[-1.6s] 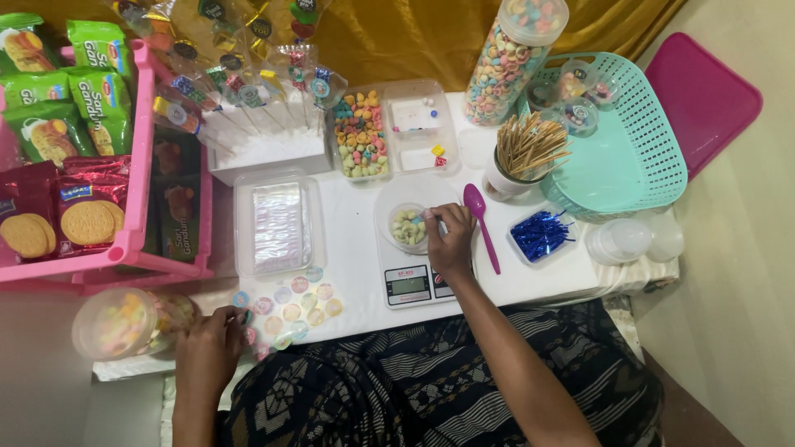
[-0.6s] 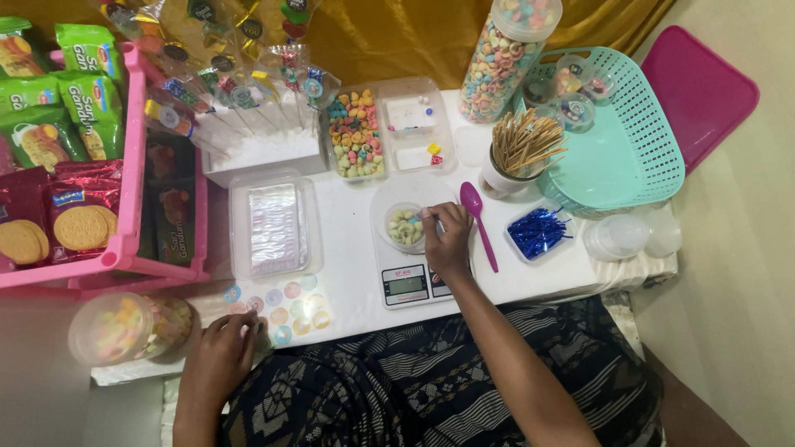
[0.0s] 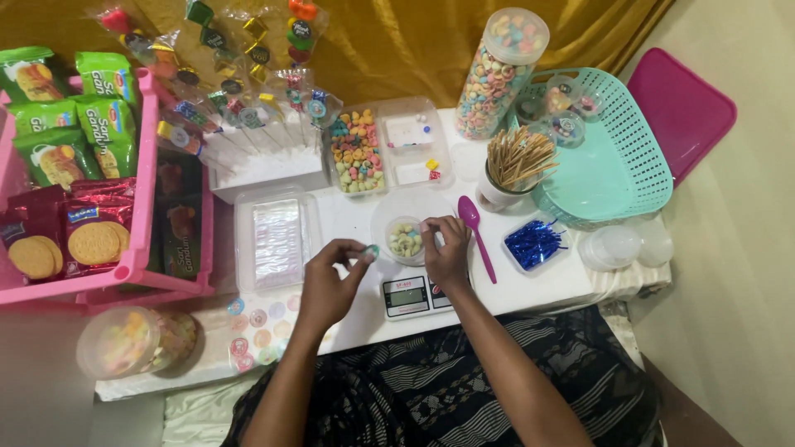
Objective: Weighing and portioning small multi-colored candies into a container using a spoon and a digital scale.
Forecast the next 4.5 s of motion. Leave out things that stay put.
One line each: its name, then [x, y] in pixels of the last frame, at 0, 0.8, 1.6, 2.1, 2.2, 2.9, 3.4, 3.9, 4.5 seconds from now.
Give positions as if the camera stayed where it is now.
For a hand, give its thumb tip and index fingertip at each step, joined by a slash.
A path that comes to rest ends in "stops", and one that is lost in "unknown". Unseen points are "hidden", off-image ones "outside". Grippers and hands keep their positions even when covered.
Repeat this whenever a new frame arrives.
round blue sticker: [371, 251] [407, 239] [411, 233] [412, 231] [413, 231] [412, 226] [416, 225] stops
left hand: [372, 256]/[364, 249] [406, 245]/[403, 232] [397, 238]/[389, 223] [415, 250]/[400, 224] [415, 251]/[401, 224] [416, 249]/[407, 235] [416, 249]/[410, 238] [419, 251]/[409, 230] [418, 250]/[410, 226]
right hand: [425, 224]/[423, 226] [413, 237]/[417, 240] [416, 230]/[421, 237] [416, 231]/[424, 236] [415, 231]/[423, 236] [415, 230]/[424, 237] [412, 224]/[420, 204] [419, 226]/[421, 211] [422, 231]/[421, 212]

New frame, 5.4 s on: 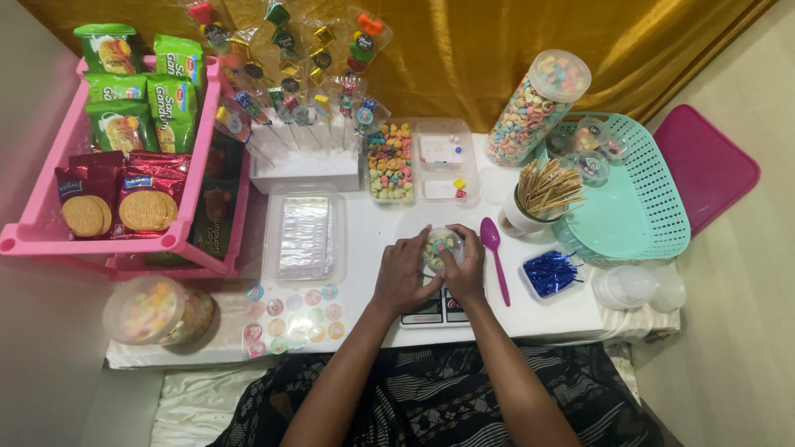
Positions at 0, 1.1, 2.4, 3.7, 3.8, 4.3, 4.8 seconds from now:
clear lidded cup of candies: [441, 250] [657, 181] [628, 192] [622, 176] stops
left hand: [448, 275]/[431, 228] [440, 264]/[430, 233] [438, 262]/[433, 236] [437, 262]/[433, 237] [437, 262]/[433, 239] [436, 263]/[433, 247] [437, 262]/[435, 249]
right hand: [442, 249]/[448, 229] [641, 182]/[676, 171] [597, 218]/[621, 192] [612, 200]/[655, 168] [629, 222]/[668, 199] [600, 276]/[635, 255] [607, 274]/[636, 260]

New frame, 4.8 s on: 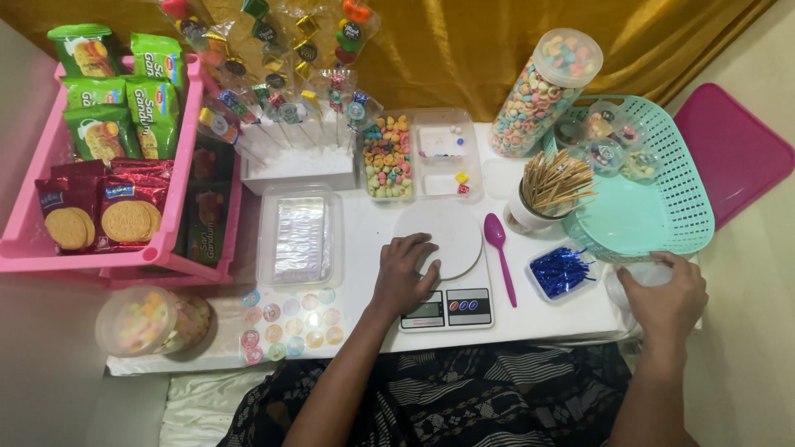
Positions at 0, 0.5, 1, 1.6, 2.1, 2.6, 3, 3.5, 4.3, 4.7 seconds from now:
clear cup with hinged lid: hidden hidden hidden hidden hidden hidden hidden hidden [484, 283] [439, 257]
stack of clear plastic cups: [646, 279] [646, 280] [650, 280] [654, 280] [661, 280] [686, 278] [666, 278] [613, 300] [545, 299] [727, 289]
left hand: [438, 264]/[436, 249] [437, 264]/[436, 250] [436, 264]/[435, 251] [436, 264]/[435, 251] [436, 264]/[434, 250] [436, 263]/[434, 250] [436, 264]/[435, 251] [448, 270]/[444, 252] [473, 282]/[473, 245] [462, 266]/[431, 227]
right hand: [623, 271]/[655, 256] [624, 275]/[649, 260] [628, 273]/[656, 263] [624, 278]/[658, 266] [634, 276]/[660, 262] [665, 268]/[692, 259] [637, 267]/[678, 253] [639, 316]/[637, 277] [519, 329]/[547, 278] [781, 300]/[748, 274]

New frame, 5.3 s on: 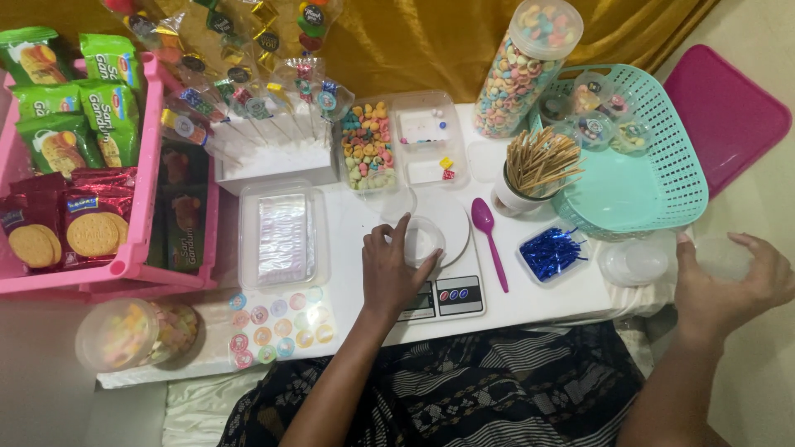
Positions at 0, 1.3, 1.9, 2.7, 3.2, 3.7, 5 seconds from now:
stack of clear plastic cups: [720, 260] [653, 252] [631, 257] [639, 252] [636, 262] stops
right hand: [681, 235]/[731, 239] [628, 248]/[659, 226] [604, 254]/[649, 225] [608, 240]/[670, 221] unknown

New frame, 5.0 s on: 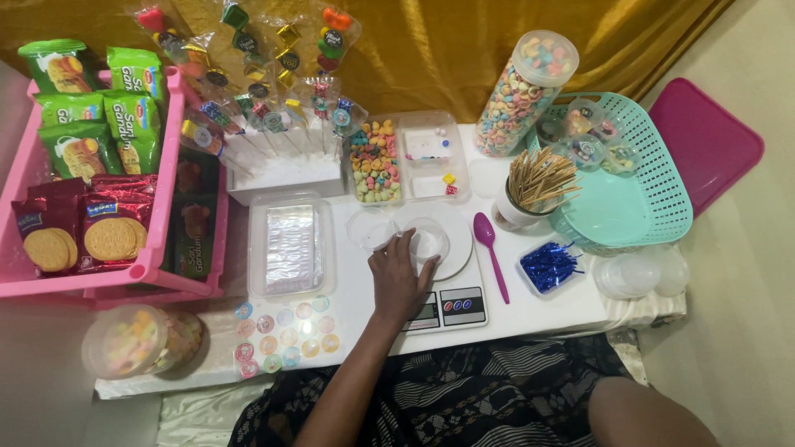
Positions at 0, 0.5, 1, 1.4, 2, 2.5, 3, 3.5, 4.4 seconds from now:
purple plastic spoon: [492, 253] [492, 253] [493, 251] [492, 252] [443, 213] [444, 215] [445, 213] [431, 204] [409, 181]
left hand: [436, 260]/[411, 231] [436, 257]/[412, 224] [435, 257]/[390, 220] [436, 257]/[391, 218] [436, 260]/[407, 228] [436, 259]/[408, 253] [435, 258]/[402, 232] [436, 261]/[407, 227] [434, 258]/[406, 225]

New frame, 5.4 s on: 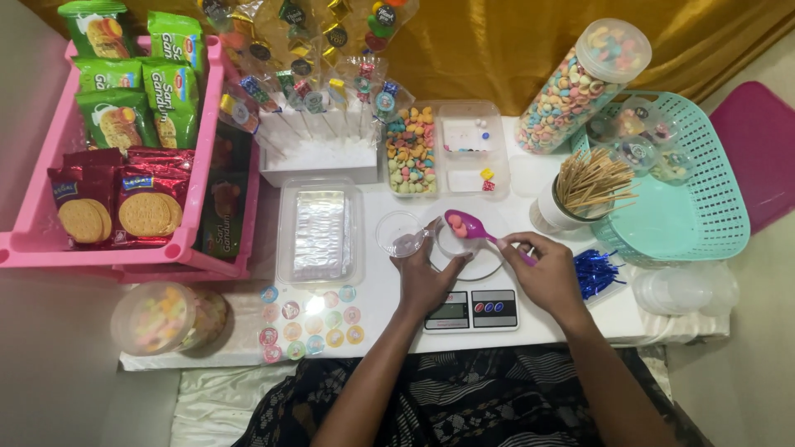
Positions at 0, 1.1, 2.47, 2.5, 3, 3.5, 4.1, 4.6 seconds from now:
purple plastic spoon: [489, 238] [495, 248] [446, 166] [446, 167] [455, 168] [502, 228] [485, 250] [485, 249]
right hand: [501, 244]/[502, 239] [506, 255]/[509, 251] [451, 170]/[447, 166] [451, 170]/[447, 166] [460, 174]/[457, 168] [516, 235]/[512, 228] [494, 258]/[496, 253] [500, 262]/[500, 256]

